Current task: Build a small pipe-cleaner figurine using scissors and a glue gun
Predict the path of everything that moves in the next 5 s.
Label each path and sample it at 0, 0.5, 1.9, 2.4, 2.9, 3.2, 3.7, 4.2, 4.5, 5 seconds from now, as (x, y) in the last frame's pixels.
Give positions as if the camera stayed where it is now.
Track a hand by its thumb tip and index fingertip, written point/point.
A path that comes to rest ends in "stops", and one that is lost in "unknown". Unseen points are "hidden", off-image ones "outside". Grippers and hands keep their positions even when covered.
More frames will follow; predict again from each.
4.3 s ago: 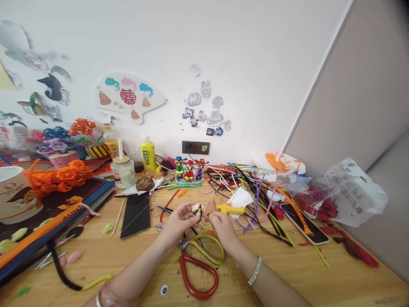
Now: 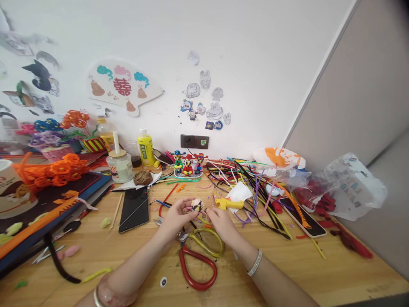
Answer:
small figurine head with pink hat: (197, 206) (199, 205) (199, 204) (199, 208) (197, 210) (198, 211) (195, 200) (186, 195) (175, 190) (151, 183)
yellow lighter: (206, 211) (217, 202) (217, 209) (215, 208) (213, 209) (215, 208) (215, 204) (209, 209) (201, 214) hidden
black pipe cleaner: hidden hidden (189, 225) (189, 225) (189, 225) (189, 225) (189, 225) (189, 225) (189, 225) (158, 205)
left hand: (199, 212)/(195, 199) (199, 208)/(191, 195) (190, 202)/(196, 198) (197, 205)/(196, 199) (197, 204)/(195, 203) (197, 205)/(198, 202) (190, 210)/(197, 211) (183, 195)/(183, 192) (170, 188)/(169, 186) (146, 183)/(145, 182)
right hand: (208, 209)/(211, 221) (209, 204)/(208, 203) (208, 207)/(208, 213) (206, 208)/(207, 216) (205, 208)/(206, 217) (206, 207)/(206, 215) (212, 206)/(210, 200) (213, 212)/(205, 208) (210, 209)/(204, 208) (170, 198)/(167, 202)

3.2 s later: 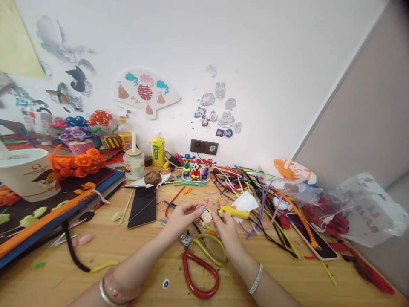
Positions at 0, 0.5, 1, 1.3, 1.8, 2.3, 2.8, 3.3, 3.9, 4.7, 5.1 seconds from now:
small figurine head with pink hat: (205, 215) (203, 203) (194, 198) (184, 192) (162, 183) (199, 212) (205, 213) (204, 213) (205, 215) (208, 219) (206, 218)
yellow lighter: (221, 214) (222, 210) (215, 215) (207, 219) hidden hidden hidden hidden hidden hidden hidden
black pipe cleaner: (197, 228) (197, 228) (197, 228) (197, 228) (168, 204) (196, 204) (206, 210) (205, 211) stops
left hand: (205, 209)/(206, 207) (198, 213)/(204, 215) (191, 197)/(191, 195) (180, 190)/(178, 188) (158, 182)/(157, 181) (200, 206)/(199, 202) (205, 221)/(206, 205) (205, 219)/(206, 204) (205, 220)/(210, 210) stops
right hand: (213, 212)/(212, 220) (219, 212)/(216, 206) (219, 218)/(211, 213) (216, 215)/(210, 213) (178, 199)/(175, 203) (207, 208)/(202, 210) (213, 216)/(208, 218) (211, 218)/(207, 220) (212, 219)/(208, 218) (213, 218)/(211, 219) (213, 219)/(210, 220)

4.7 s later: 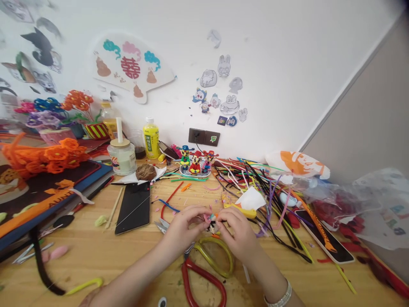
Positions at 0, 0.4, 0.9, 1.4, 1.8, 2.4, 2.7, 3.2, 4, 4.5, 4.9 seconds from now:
small figurine head with pink hat: (212, 224) (209, 222) (212, 225) (210, 220) (209, 220) (208, 215) (210, 216) (211, 219) (234, 207) (230, 201) (228, 203)
black pipe cleaner: (213, 223) (212, 224) (213, 224) (233, 205) (223, 199) (213, 200) (214, 207) (210, 213) (203, 223) (209, 200) (188, 192)
left hand: (210, 224)/(213, 214) (208, 226)/(211, 215) (207, 228)/(213, 218) (205, 224)/(208, 223) (202, 229)/(207, 229) (201, 224)/(206, 217) (207, 227)/(212, 211) (207, 220)/(212, 208) (223, 191)/(227, 187) (208, 208)/(211, 206) (189, 201)/(188, 195)
right hand: (218, 223)/(215, 224) (217, 224)/(214, 226) (218, 224)/(214, 227) (219, 220)/(220, 216) (218, 224)/(215, 214) (211, 226)/(210, 208) (213, 220)/(211, 210) (216, 218)/(210, 211) (232, 211)/(232, 208) (232, 202)/(230, 202) (232, 198)/(227, 200)

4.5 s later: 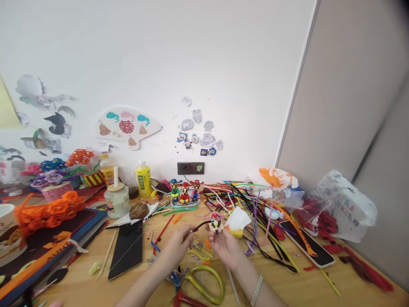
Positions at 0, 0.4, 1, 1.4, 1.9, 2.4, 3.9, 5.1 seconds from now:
small figurine head with pink hat: (215, 224) (214, 226) (210, 226) (201, 206) (197, 191) (198, 194) hidden (189, 232)
black pipe cleaner: (197, 227) (179, 223) (178, 221) (174, 222) (175, 223) (175, 223) (196, 230) (204, 238)
left hand: (196, 234)/(200, 232) (180, 231)/(179, 226) (179, 231)/(178, 227) (177, 231)/(177, 227) (177, 232)/(177, 227) (177, 232)/(177, 227) (188, 240)/(193, 237) (187, 232)/(188, 222)
right hand: (216, 224)/(215, 225) (217, 221)/(213, 224) (214, 225)/(212, 223) (201, 206)/(202, 202) (198, 190)/(198, 188) (198, 193)/(198, 191) (191, 233)/(189, 234) (204, 239)/(200, 245)

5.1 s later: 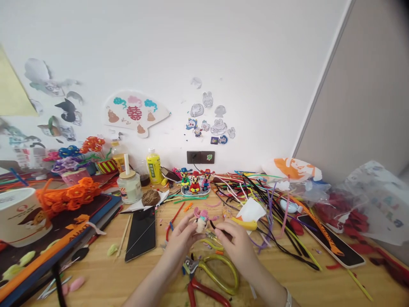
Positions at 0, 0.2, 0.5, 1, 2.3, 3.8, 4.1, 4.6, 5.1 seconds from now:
small figurine head with pink hat: (201, 222) (208, 226) (212, 228) (212, 229) (209, 230) (210, 230) (195, 217) (192, 220) (192, 220)
left hand: (199, 222)/(200, 211) (207, 230)/(207, 214) (211, 235)/(211, 218) (212, 235)/(211, 221) (206, 230)/(205, 223) (209, 232)/(207, 225) (198, 221)/(197, 213) (209, 237)/(213, 235) (201, 231)/(205, 232)
right hand: (217, 230)/(213, 235) (216, 234)/(215, 245) (217, 237)/(221, 250) (219, 237)/(223, 249) (218, 233)/(217, 235) (217, 232)/(214, 231) (217, 230)/(215, 232) (215, 235)/(211, 235) (214, 241)/(207, 232)

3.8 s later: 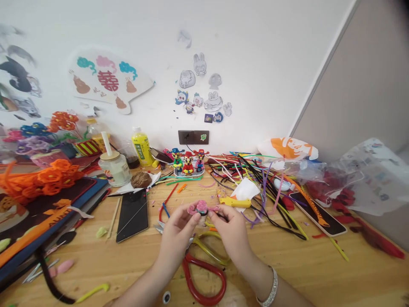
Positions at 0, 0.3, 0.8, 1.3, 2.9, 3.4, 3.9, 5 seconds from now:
small figurine head with pink hat: (202, 212) (186, 199) (183, 202) stops
black pipe cleaner: (215, 214) (207, 212) (208, 216) (206, 214) (191, 167) (208, 179) stops
red-handled scissors: (192, 260) (192, 260) (192, 260) (192, 260) (210, 223) (214, 219) hidden (193, 261)
short black pipe-cleaner piece: hidden hidden hidden hidden hidden hidden (194, 187) (202, 213)
left hand: (202, 214)/(200, 206) (190, 203)/(189, 194) (202, 218)/(206, 215) (194, 212)/(197, 213) (182, 187)/(184, 195) (194, 188)/(193, 195) (194, 187)/(194, 193) (201, 210)/(200, 215)
right hand: (210, 212)/(207, 212) (210, 210)/(208, 212) (208, 215)/(204, 215) (206, 221)/(200, 213) (204, 226)/(201, 217) (206, 220)/(204, 213) unknown

